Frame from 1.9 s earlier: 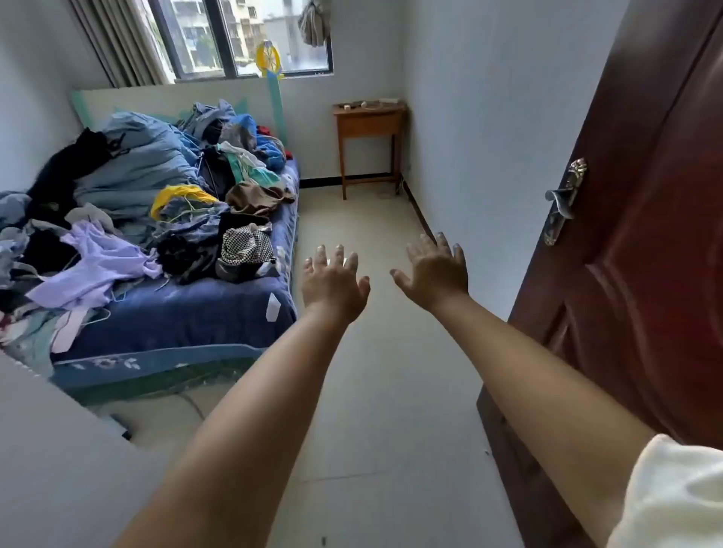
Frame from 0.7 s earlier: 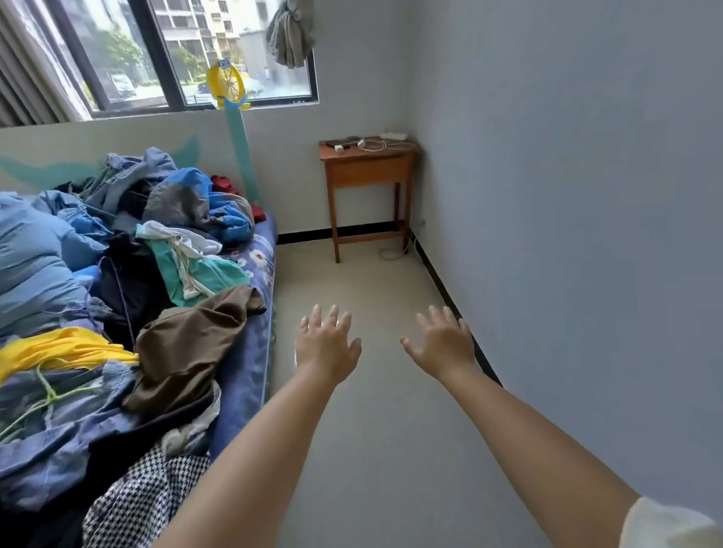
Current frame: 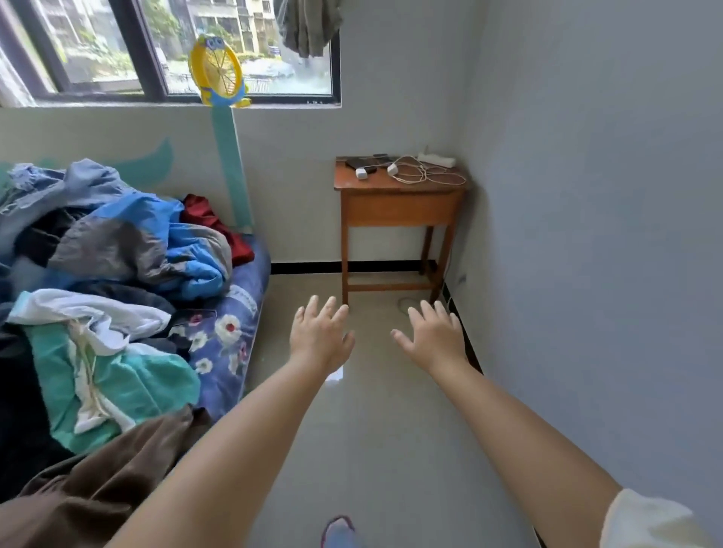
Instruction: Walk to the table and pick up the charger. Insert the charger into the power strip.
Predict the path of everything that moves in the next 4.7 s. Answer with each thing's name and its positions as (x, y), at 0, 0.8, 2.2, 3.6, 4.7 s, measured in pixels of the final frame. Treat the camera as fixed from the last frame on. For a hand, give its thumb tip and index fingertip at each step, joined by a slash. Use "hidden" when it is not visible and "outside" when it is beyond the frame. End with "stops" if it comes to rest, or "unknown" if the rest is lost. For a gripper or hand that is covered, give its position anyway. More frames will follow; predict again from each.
small white charger: (392, 169) (392, 169) (397, 165) (434, 145) (433, 145)
left hand: (352, 327)/(343, 299) (386, 178)/(381, 170) (381, 173)/(376, 168) (415, 167)/(412, 163) (415, 167)/(411, 164)
right hand: (394, 330)/(410, 307) (420, 183)/(428, 179) (397, 171)/(390, 169) (435, 150)/(435, 147) (431, 149)/(433, 147)

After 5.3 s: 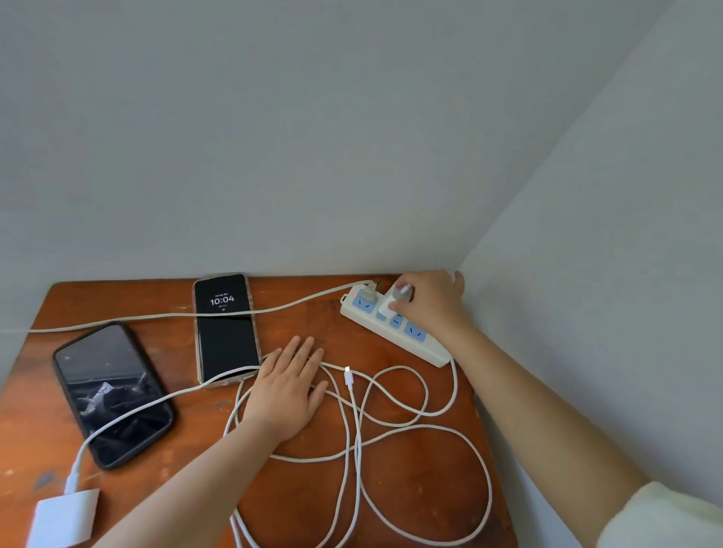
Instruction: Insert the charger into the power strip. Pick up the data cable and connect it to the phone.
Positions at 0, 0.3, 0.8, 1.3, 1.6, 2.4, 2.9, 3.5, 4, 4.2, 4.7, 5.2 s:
phone in black case: (114, 394) (114, 394) (114, 394) (114, 394) (114, 394) (114, 394) (114, 394) (114, 394) (114, 394) (114, 394) (114, 394) (98, 398)
white data cable: (395, 432) (394, 430) (396, 431) (394, 432) (394, 432) (395, 433) (399, 432) (384, 445) (379, 450) (376, 444) (339, 457) (325, 464)
left hand: (328, 374)/(322, 337) (327, 373)/(321, 337) (329, 373)/(323, 337) (328, 374)/(322, 337) (328, 374)/(322, 337) (328, 374)/(322, 338) (327, 376)/(321, 339) (265, 415)/(257, 372) (222, 453)/(217, 403) (195, 455)/(195, 406) (177, 444)/(188, 395) (108, 437)/(116, 387)
right hand: (387, 295)/(397, 284) (380, 305)/(388, 285) (382, 317)/(386, 286) (381, 320)/(385, 291) (383, 319)/(388, 292) (379, 318)/(383, 288) (392, 328)/(387, 302) (404, 384)/(403, 377) (351, 426)/(361, 408) (352, 432)/(361, 428) (307, 444)/(316, 468) (216, 448)/(223, 422)

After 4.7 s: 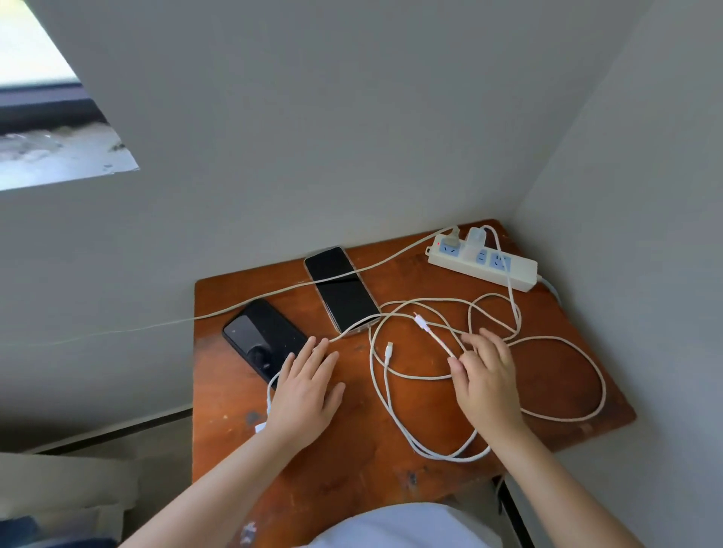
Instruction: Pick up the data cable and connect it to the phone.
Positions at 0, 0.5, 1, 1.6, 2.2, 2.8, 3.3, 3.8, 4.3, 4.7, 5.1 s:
phone in clear case: (342, 290) (342, 290) (342, 290) (342, 290) (340, 300) (332, 326) (343, 330) (344, 333) (342, 334) (345, 335) (356, 341)
white data cable: (480, 356) (468, 366) (466, 365) (478, 358) (481, 350) (474, 359) (488, 357) stops
left hand: (345, 374)/(338, 339) (289, 379)/(279, 345) (314, 422)/(333, 393) (326, 328)/(354, 297) (341, 331)/(386, 297) (339, 366)/(358, 295) (360, 373)/(382, 305) (362, 374)/(383, 305) (364, 375)/(383, 305) (363, 377)/(387, 310) (339, 364)/(356, 306)
right hand: (451, 352)/(459, 372) (372, 375)/(367, 358) (392, 348)/(385, 331) (408, 349)/(396, 334) (395, 334)/(393, 331) (386, 356)/(384, 354) (393, 372)/(397, 369) (392, 369)/(393, 373) (394, 370)/(392, 371) (396, 365)/(393, 371) (403, 370)/(405, 364)

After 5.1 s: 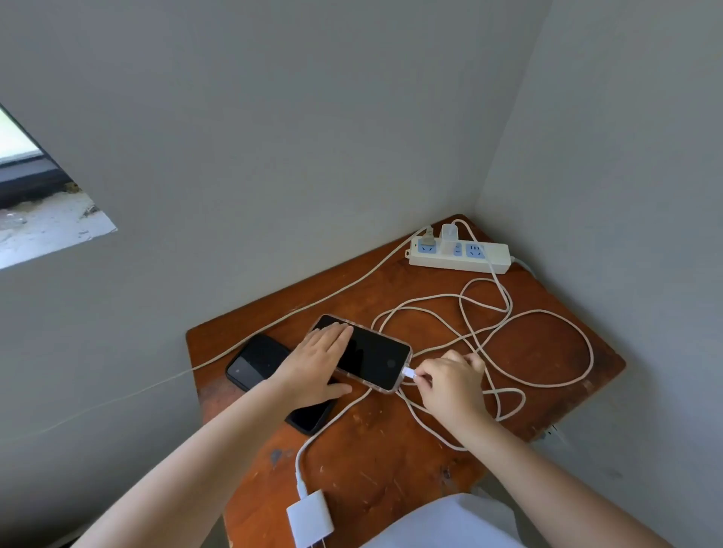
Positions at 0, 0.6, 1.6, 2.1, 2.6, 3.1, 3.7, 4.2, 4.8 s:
phone in clear case: (361, 354) (349, 352) (349, 352) (349, 352) (349, 352) (349, 352) (347, 352) (324, 322) (323, 318)
left hand: (350, 379)/(354, 320) (296, 374)/(275, 340) (294, 375)/(274, 341) stops
right hand: (413, 370)/(413, 365) (394, 368)/(397, 347) (389, 376)/(397, 359) (388, 379)/(398, 359) (387, 379)/(394, 357) (387, 381)/(394, 358) (359, 392)/(374, 336) (326, 354)/(351, 308) (331, 414)/(323, 405)

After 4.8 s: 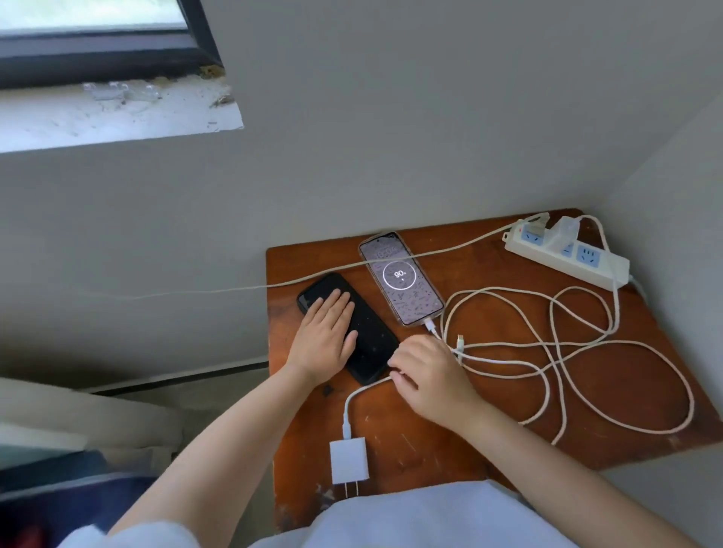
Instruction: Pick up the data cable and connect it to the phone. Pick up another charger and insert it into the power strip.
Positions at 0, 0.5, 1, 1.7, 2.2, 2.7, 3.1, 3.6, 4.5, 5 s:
large square white charger: (349, 460) (350, 461) (430, 354) (671, 268) (619, 244) (618, 240) (606, 238) stops
white data cable: (474, 376) (466, 382) (550, 398) (549, 375) (556, 370) (564, 367) (563, 367) (555, 365) (551, 368) (544, 369)
left hand: (357, 324)/(351, 291) (310, 368)/(297, 331) (330, 376)/(317, 328) (517, 343)/(524, 309) (523, 339)/(510, 305) (513, 340)/(507, 304) (513, 339)/(507, 302) (514, 339)/(506, 303) (498, 355)/(494, 319) (506, 348)/(501, 310)
right hand: (392, 374)/(388, 363) (368, 460)/(321, 448) (437, 393)/(437, 340) (669, 277)/(691, 248) (621, 236)/(634, 242) (626, 239)/(625, 234) (612, 241)/(605, 228) (596, 268)/(599, 238) (583, 262)/(586, 232) (583, 263)/(588, 227)

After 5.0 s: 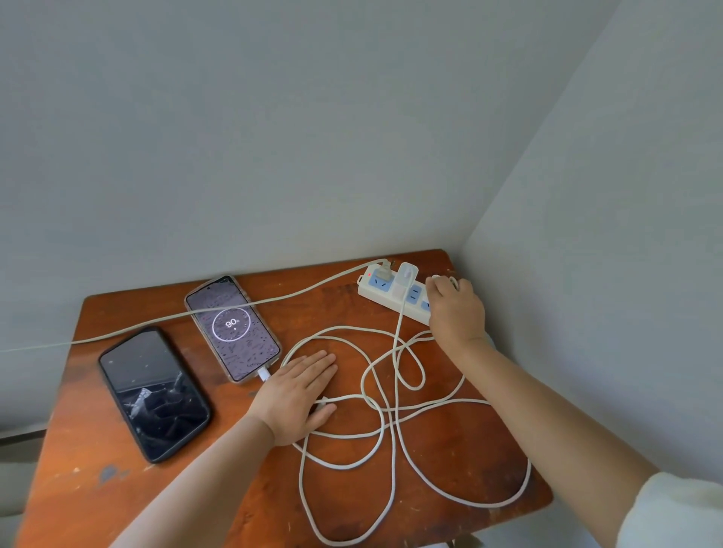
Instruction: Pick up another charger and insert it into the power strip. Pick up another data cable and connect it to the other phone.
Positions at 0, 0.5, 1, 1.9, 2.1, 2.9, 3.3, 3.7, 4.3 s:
large square white charger: (434, 288) (434, 289) (434, 294) (420, 304) stops
phone in black case: (155, 394) (155, 394) (155, 394) (155, 394) (155, 394) (159, 392) (141, 426) (139, 429) (114, 451)
white data cable: (371, 432) (369, 431) (373, 431) (370, 431) (373, 436) (330, 477) (333, 484) (340, 493) (310, 502)
left hand: (334, 408)/(337, 363) (339, 396)/(341, 355) (340, 401)/(340, 356) (159, 441)/(162, 387) (163, 436)/(161, 387) (159, 450)/(216, 377) (157, 484)/(214, 405) (168, 488)/(209, 402) (127, 520)/(161, 417)
right hand: (424, 311)/(429, 273) (425, 315)/(428, 275) (424, 319)/(427, 294) (300, 415)/(320, 407) (307, 421)/(321, 418) (194, 455)/(204, 434) (202, 456)/(210, 438) (207, 476)/(214, 456) (178, 508)/(177, 506)

